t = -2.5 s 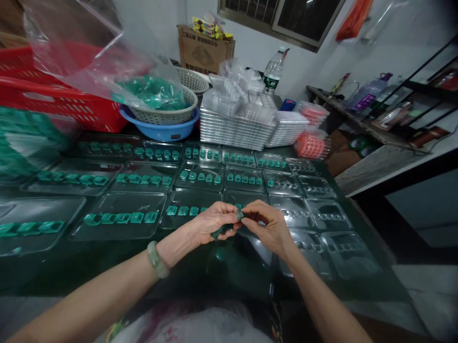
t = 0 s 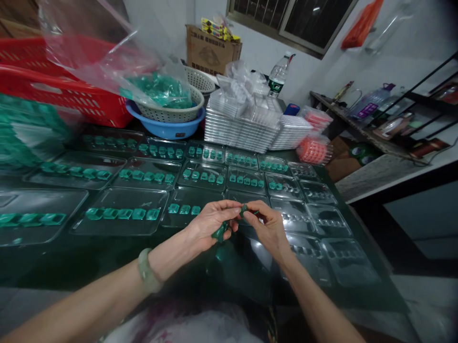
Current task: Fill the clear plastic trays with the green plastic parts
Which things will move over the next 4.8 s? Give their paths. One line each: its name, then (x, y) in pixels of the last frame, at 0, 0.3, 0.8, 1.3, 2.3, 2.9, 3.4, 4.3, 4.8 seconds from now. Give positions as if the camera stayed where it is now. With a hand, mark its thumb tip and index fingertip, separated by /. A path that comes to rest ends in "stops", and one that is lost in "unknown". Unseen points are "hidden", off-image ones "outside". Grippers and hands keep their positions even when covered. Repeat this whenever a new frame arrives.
handful of green plastic parts: (220, 231) (221, 230) (223, 228) (225, 225) (230, 231) (235, 231) (238, 224) (223, 220) (225, 212)
green plastic part: (243, 209) (245, 206) (248, 208) (247, 211) (252, 212) (254, 216) (267, 210) (285, 186) (286, 186)
left hand: (242, 210)/(244, 208) (243, 206)/(244, 209) (246, 209)/(243, 214) (245, 209)/(242, 209) (250, 207)/(245, 210) (254, 210)/(256, 209) (255, 208)/(257, 207) (238, 207)/(242, 205) (231, 193)/(239, 195)
right hand: (247, 214)/(244, 210) (247, 211)/(245, 206) (249, 214)/(252, 212) (251, 211)/(256, 209) (257, 212)/(261, 222) (259, 225)/(258, 214) (278, 210)/(277, 203) (286, 186)/(283, 186) (280, 189)/(279, 179)

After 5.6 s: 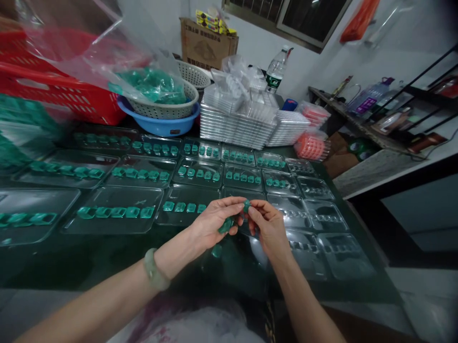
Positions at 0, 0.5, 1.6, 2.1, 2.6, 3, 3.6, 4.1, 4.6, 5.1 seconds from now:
handful of green plastic parts: (226, 225) (228, 232) (228, 233) (232, 232) (235, 230) (231, 223) (224, 220) (223, 222) (223, 222) (225, 213)
green plastic part: (246, 206) (250, 213) (253, 225) (251, 227) (255, 221) (296, 182) (288, 183) hidden hidden hidden
left hand: (243, 207)/(245, 201) (251, 213)/(248, 214) (255, 222)/(250, 220) (253, 221)/(253, 221) (253, 215)/(253, 216) (244, 210)/(245, 213) (236, 209)/(238, 210) (235, 211)/(238, 213) (236, 211)/(237, 212) (235, 198)/(239, 200)
right hand: (253, 209)/(250, 205) (252, 217)/(252, 217) (254, 224)/(253, 223) (254, 226)/(254, 228) (257, 229)/(255, 219) (295, 185)/(295, 182) (290, 184)/(288, 181) (291, 182)/(288, 176) (282, 182)/(284, 182) (283, 184)/(282, 185)

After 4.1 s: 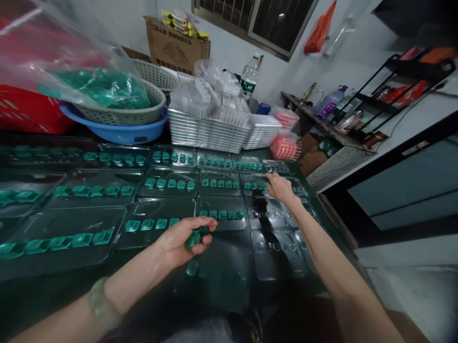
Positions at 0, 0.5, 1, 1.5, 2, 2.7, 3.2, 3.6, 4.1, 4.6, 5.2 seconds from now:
handful of green plastic parts: (196, 237) (197, 237) (198, 227) (204, 222) (207, 228) (208, 246) (209, 248) (206, 241) (202, 234) (199, 228) (201, 230)
green plastic part: hidden hidden hidden hidden (217, 230) (225, 224) (227, 231) (231, 230) (241, 221) (273, 185) (271, 185)
left hand: (209, 223)/(213, 225) (211, 223)/(213, 224) (209, 209)/(213, 211) (205, 203)/(213, 204) (213, 208)/(222, 212) (227, 226)/(226, 220) (229, 227)/(229, 231) (233, 227)/(231, 229) (236, 221)/(240, 216) (213, 213)/(217, 212) (216, 215)/(220, 213)
right hand: (268, 185)/(265, 178) (259, 185)/(262, 185) (260, 187)/(260, 189) (230, 219)/(223, 211) (231, 226)/(226, 229) (234, 221)/(230, 224) (237, 227)/(232, 217) (238, 233)/(235, 225) (248, 220)/(245, 218) (274, 184)/(275, 185) (274, 185)/(269, 184)

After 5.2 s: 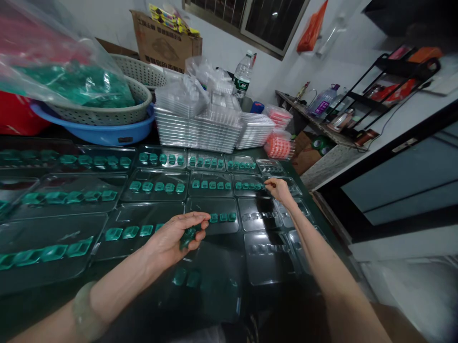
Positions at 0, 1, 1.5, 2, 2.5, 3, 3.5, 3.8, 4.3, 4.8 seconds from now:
handful of green plastic parts: (189, 236) (198, 229) (194, 232) (190, 234) (191, 238) (192, 242) (199, 252) (202, 257) (191, 254) (197, 245)
green plastic part: hidden hidden (205, 231) (215, 228) (211, 234) (214, 235) (212, 240) (218, 242) (248, 216) (245, 218)
left hand: (205, 219)/(210, 217) (201, 210)/(211, 212) (200, 214)/(205, 215) (211, 234)/(213, 231) (209, 240)/(215, 244) (211, 238)/(214, 240) (211, 236)/(211, 242) (218, 239)/(217, 245) (206, 239)/(211, 238) (204, 224)/(215, 227)
right hand: (268, 186)/(264, 184) (261, 189)/(261, 179) (207, 242)/(202, 235) (218, 233)/(212, 232) (212, 240)/(204, 235) (214, 240)/(210, 234) (215, 248)/(214, 232) (223, 249)/(221, 238) (253, 215)/(249, 212) (250, 219)/(247, 213)

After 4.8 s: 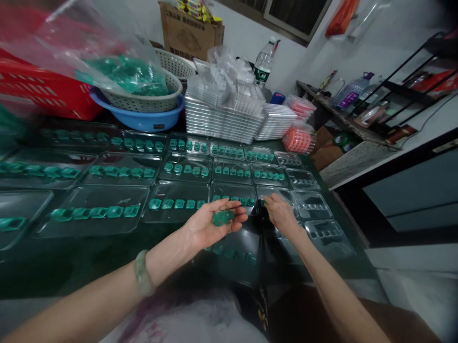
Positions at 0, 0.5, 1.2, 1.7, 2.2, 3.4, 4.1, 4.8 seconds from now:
handful of green plastic parts: (223, 217) (223, 222) (225, 213) (231, 229) (223, 224) hidden hidden hidden
green plastic part: hidden (233, 222) (245, 217) (245, 222) (276, 202) (272, 203) stops
green plastic part: hidden hidden hidden hidden hidden (228, 218) (244, 212) (283, 201)
left hand: (229, 200)/(239, 204) (231, 202)/(242, 206) (245, 213)/(243, 217) (248, 214)/(247, 221) (239, 212)/(242, 213) (230, 198)/(239, 207) (242, 210)/(242, 217) (242, 213)/(245, 213)
right hand: (267, 204)/(264, 198) (239, 223)/(233, 218) (249, 219)/(243, 222) (249, 228)/(246, 221) (281, 204)/(277, 199) (233, 227)/(226, 215) (249, 220)/(244, 209) (286, 203)/(285, 199)

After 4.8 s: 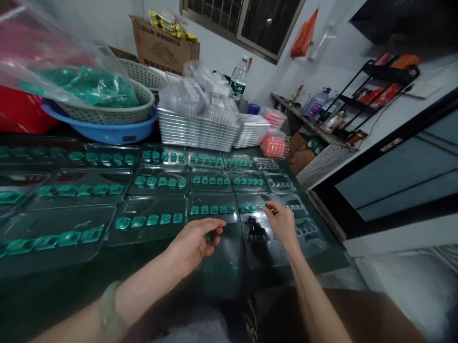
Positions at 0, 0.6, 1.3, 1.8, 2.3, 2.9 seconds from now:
green plastic part: hidden hidden (223, 230) (222, 233) (219, 230) (269, 209)
left hand: (220, 224)/(224, 223) (216, 219)/(222, 220) (221, 217)/(232, 214) (222, 231)/(223, 237) (223, 228)/(224, 231) (236, 230)/(236, 235)
right hand: (265, 208)/(265, 204) (260, 207)/(259, 209) (229, 234)/(224, 226) (226, 235)/(224, 232) (227, 240)/(223, 228) (271, 216)/(270, 210)

